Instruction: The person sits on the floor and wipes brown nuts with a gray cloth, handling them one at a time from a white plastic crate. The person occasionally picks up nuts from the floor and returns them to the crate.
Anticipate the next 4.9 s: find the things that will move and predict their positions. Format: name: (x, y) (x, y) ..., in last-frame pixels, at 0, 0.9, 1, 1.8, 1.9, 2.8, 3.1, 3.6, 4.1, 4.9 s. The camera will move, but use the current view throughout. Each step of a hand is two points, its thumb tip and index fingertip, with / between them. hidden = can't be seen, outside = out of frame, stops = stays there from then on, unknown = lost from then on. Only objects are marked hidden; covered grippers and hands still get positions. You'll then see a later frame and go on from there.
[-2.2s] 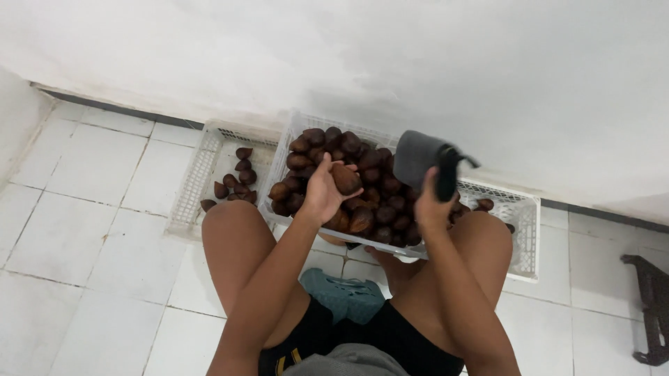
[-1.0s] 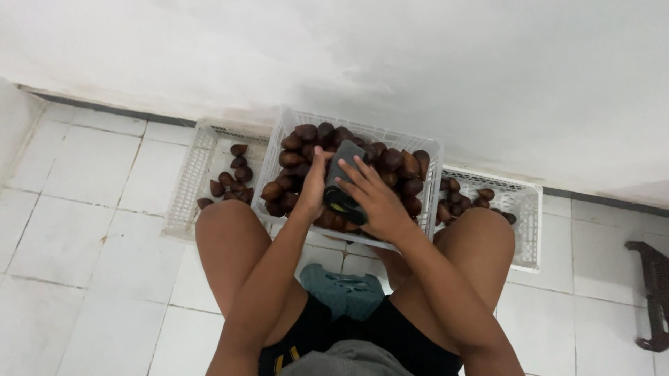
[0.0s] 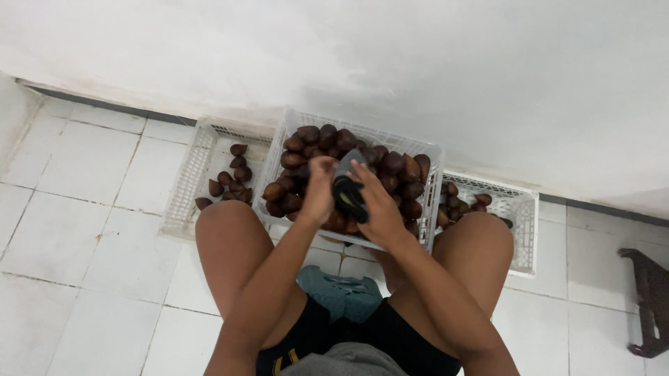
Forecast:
gray cloth with black trim: (349, 186) (398, 170) (404, 169) (364, 179) (388, 163) (401, 170) (397, 181) (420, 169) (387, 181) (381, 185)
brown teardrop-shaped nut: (335, 168) (351, 166) (350, 165) (361, 177) (363, 179) (363, 172) (367, 170) (356, 167) (352, 169) (359, 173)
left hand: (334, 162)/(332, 158) (354, 168)/(352, 149) (354, 169)/(351, 151) (361, 186)/(357, 167) (365, 191)/(361, 170) (361, 181)/(364, 159) (362, 178)/(359, 159) (360, 176)/(356, 160) (351, 166)/(352, 155) (356, 172)/(351, 157)
right hand: (345, 199)/(348, 169) (409, 163)/(421, 165) (415, 163)/(425, 165) (365, 193)/(360, 162) (389, 161)/(387, 160) (405, 156)/(408, 156) (417, 160)/(401, 163) (438, 161)/(443, 160) (399, 169)/(398, 169) (397, 167)/(388, 168)

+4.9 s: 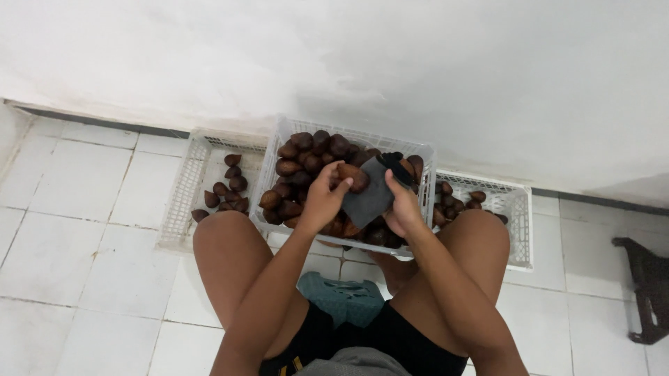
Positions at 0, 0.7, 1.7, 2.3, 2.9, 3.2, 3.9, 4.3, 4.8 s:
gray cloth with black trim: (374, 189) (377, 186) (372, 194) (367, 179) (376, 175) (364, 173) (349, 190) (380, 176) (382, 181)
brown teardrop-shaped nut: (352, 178) (344, 174) (345, 177) (345, 186) (349, 181) (345, 189) (352, 188) (355, 187) (355, 183)
left hand: (350, 177)/(343, 162) (342, 177)/(343, 157) (349, 179)/(341, 161) (359, 191)/(346, 181) (350, 180)/(345, 171) (352, 192)/(351, 184) (344, 185)/(343, 172) (350, 186)/(354, 171) (336, 175)/(350, 165)
right hand: (389, 170)/(381, 171) (388, 169)/(389, 170) (374, 184)/(378, 181) (361, 183)/(368, 165) (374, 183)/(384, 166) (358, 178)/(356, 164) (340, 199)/(342, 168) (390, 159)/(379, 162) (382, 166)/(384, 165)

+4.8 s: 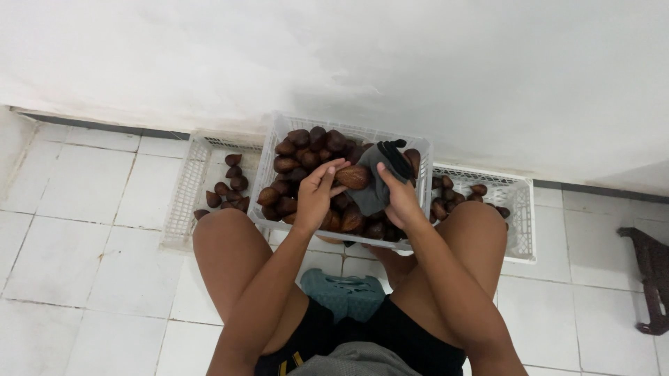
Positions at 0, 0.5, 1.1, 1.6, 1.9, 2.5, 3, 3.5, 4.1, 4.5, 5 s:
gray cloth with black trim: (379, 174) (382, 175) (390, 169) (392, 169) (393, 169) (390, 169) (390, 172) (383, 169) (380, 167) (342, 188) (397, 166)
left hand: (332, 169)/(346, 159) (358, 185)/(353, 163) (342, 172)/(347, 162) (344, 176)/(347, 169) (352, 177)/(348, 163) (350, 176)/(349, 170) (346, 173)/(341, 160) (341, 174)/(343, 157) (348, 176)/(352, 162) (340, 174)/(341, 161) (334, 165)/(345, 161)
right hand: (379, 160)/(382, 159) (362, 173)/(381, 164) (367, 173)/(389, 162) (374, 169)/(388, 156) (379, 171)/(392, 156) (375, 177)/(383, 161) (371, 175)/(384, 163) (381, 169)/(400, 158) (381, 160)/(378, 157) (327, 206)/(341, 166) (400, 176)/(416, 172)

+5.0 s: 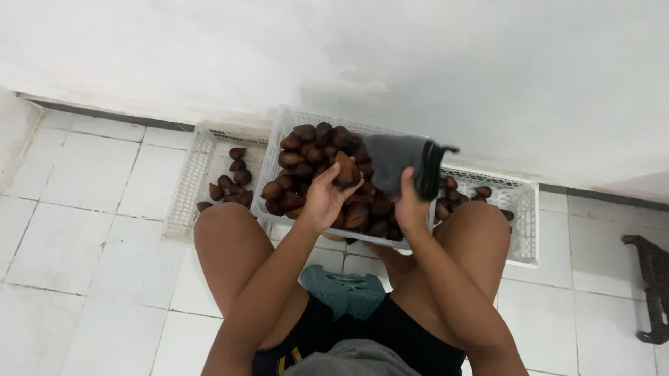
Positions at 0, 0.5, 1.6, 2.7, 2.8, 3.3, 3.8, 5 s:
gray cloth with black trim: (403, 165) (373, 161) (365, 184) (395, 171) (398, 172) (373, 184) (377, 189) (392, 180)
left hand: (340, 162)/(352, 158) (345, 167)/(351, 157) (349, 179)/(350, 165) (345, 172)/(344, 150) (337, 168)/(342, 150) (358, 185)/(347, 159) stops
right hand: (407, 175)/(422, 172) (364, 168)/(370, 169) (362, 192)/(365, 159) (407, 175)/(410, 163) (406, 180)/(416, 168) (367, 194)/(371, 164) (370, 196)/(378, 170) (395, 192)/(399, 164)

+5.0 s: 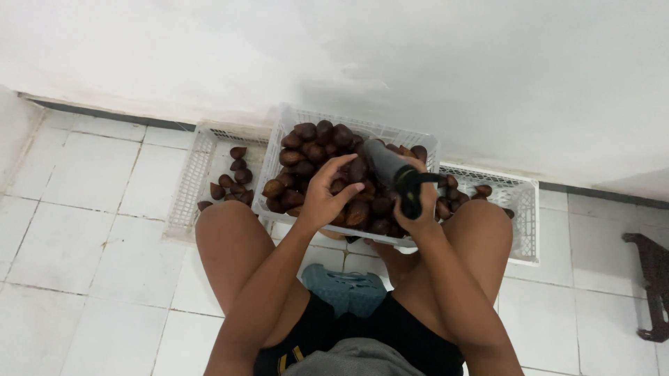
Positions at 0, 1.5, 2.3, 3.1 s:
gray cloth with black trim: (393, 174) (388, 170) (395, 167) (379, 171)
left hand: (362, 183)/(355, 155) (342, 169)/(341, 147) (357, 179)/(356, 156) (360, 178)/(359, 174)
right hand: (396, 186)/(400, 158) (389, 179)/(390, 178) (407, 158)/(401, 154) (375, 178)/(385, 175)

